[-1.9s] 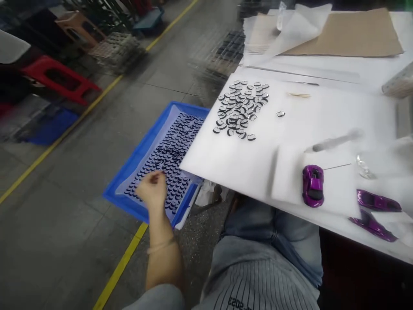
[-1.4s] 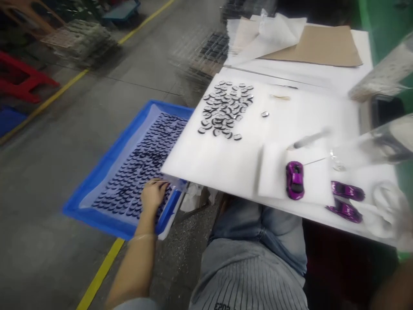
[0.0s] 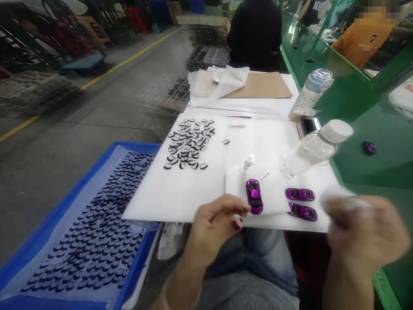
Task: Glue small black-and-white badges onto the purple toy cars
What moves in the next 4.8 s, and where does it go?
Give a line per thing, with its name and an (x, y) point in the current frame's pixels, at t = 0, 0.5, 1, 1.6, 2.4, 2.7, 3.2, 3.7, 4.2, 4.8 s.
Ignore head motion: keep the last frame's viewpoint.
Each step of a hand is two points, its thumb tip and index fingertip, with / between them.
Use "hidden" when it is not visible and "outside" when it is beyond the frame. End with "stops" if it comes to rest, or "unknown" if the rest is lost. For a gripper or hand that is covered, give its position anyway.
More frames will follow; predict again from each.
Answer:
purple toy car: (254, 196) (254, 196) (254, 196) (253, 192) (253, 193) (253, 193) (255, 194) (271, 197) (269, 194) (388, 253)
white wiping cloth: (342, 205) (255, 211) (270, 226) (268, 200) (259, 200) (261, 202) (306, 194) stops
small black-edged badge: (244, 215) (248, 216) (256, 219) (257, 202) hidden hidden hidden hidden hidden hidden
left hand: (237, 216)/(239, 205) (249, 213)/(255, 208) (253, 217)/(258, 212) (259, 205)/(258, 196) (251, 207)/(255, 192) (253, 209)/(256, 197) (252, 212)/(252, 193) (260, 203)/(260, 193) (260, 199)/(261, 191) (252, 207)/(257, 199)
right hand: (327, 207)/(326, 206) (268, 219)/(258, 217) (279, 230)/(271, 237) (264, 199)/(264, 202) (264, 203)/(260, 203) (264, 205)/(261, 212) (257, 194)/(267, 181) (269, 209)/(278, 188) (269, 205)/(268, 192) (399, 216)/(411, 217)

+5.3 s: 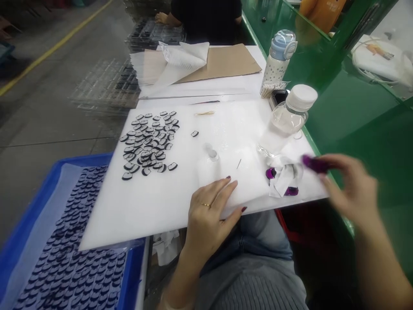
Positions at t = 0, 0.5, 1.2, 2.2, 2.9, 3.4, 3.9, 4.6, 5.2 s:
purple toy car: (316, 164) (218, 209) (225, 192) (219, 196) (222, 197) (225, 197) (228, 198) (232, 199) (239, 212)
clear glue syringe: (211, 152) (211, 152) (270, 163) hidden (285, 174) (290, 192) (276, 203) (247, 149) (247, 149)
thin toothpick: (239, 164) (239, 164) (239, 164) (239, 164) (239, 164) (239, 164) (239, 164) (239, 164) (197, 178)
left hand: (238, 201)/(236, 183) (239, 212)/(242, 192) (261, 206)/(250, 183) (248, 205)/(236, 185) (248, 204)/(236, 185) (248, 204)/(237, 186) (250, 205)/(239, 187) (250, 208)/(238, 189) (241, 205)/(233, 197)
right hand: (312, 169)/(318, 157) (211, 161)/(215, 155) (280, 168)/(270, 173) unknown

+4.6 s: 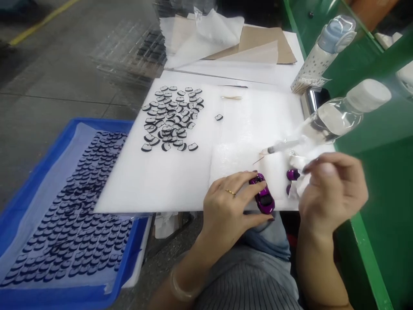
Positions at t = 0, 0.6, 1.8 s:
purple toy car: (262, 194) (264, 208) (268, 174)
white wiping cloth: (299, 177) (299, 177) (311, 192)
thin toothpick: (258, 160) (225, 164) (233, 166)
left hand: (271, 206)/(264, 184) (265, 201)/(257, 191) (307, 201)/(327, 192)
right hand: (306, 153)/(301, 151) (235, 171)/(228, 175) (342, 188)/(330, 201)

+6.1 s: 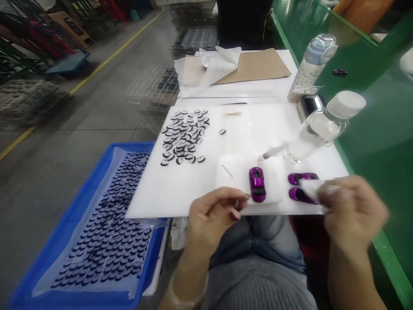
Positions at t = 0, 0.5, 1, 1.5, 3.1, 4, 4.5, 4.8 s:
white wiping cloth: hidden (254, 194) (267, 201) (277, 186) hidden (248, 197) (272, 210) (254, 200)
small black-edged badge: (239, 205) (244, 204) (253, 204) (251, 201) (189, 172) stops
small black-edged badge: hidden hidden hidden hidden hidden (242, 206) (254, 207) (247, 206)
left hand: (236, 206)/(237, 194) (245, 201)/(253, 195) (251, 206)/(254, 196) (249, 203)/(254, 194) unknown

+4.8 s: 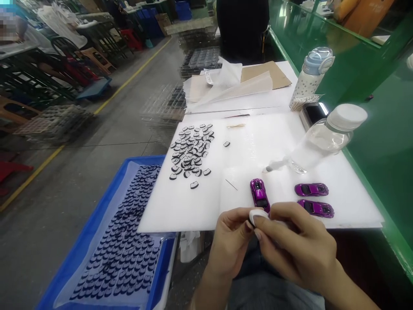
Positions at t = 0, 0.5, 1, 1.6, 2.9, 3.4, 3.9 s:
purple toy car: (259, 195) (260, 194) (261, 197) (262, 197) hidden outside outside
purple toy car: hidden hidden hidden hidden (381, 111) outside (254, 225)
white wiping cloth: (259, 216) (277, 198) (277, 199) (274, 202) hidden hidden hidden
small black-edged badge: (251, 223) (264, 205) (262, 203) hidden hidden hidden hidden
left hand: (258, 223)/(260, 212) (260, 206)/(264, 197) (255, 199)/(259, 189) (262, 209)/(261, 194) unknown
right hand: (270, 230)/(257, 224) (271, 197)/(269, 197) (267, 196)/(269, 198) (279, 205)/(272, 203) (376, 116)/(383, 111) outside (275, 186)/(271, 170)

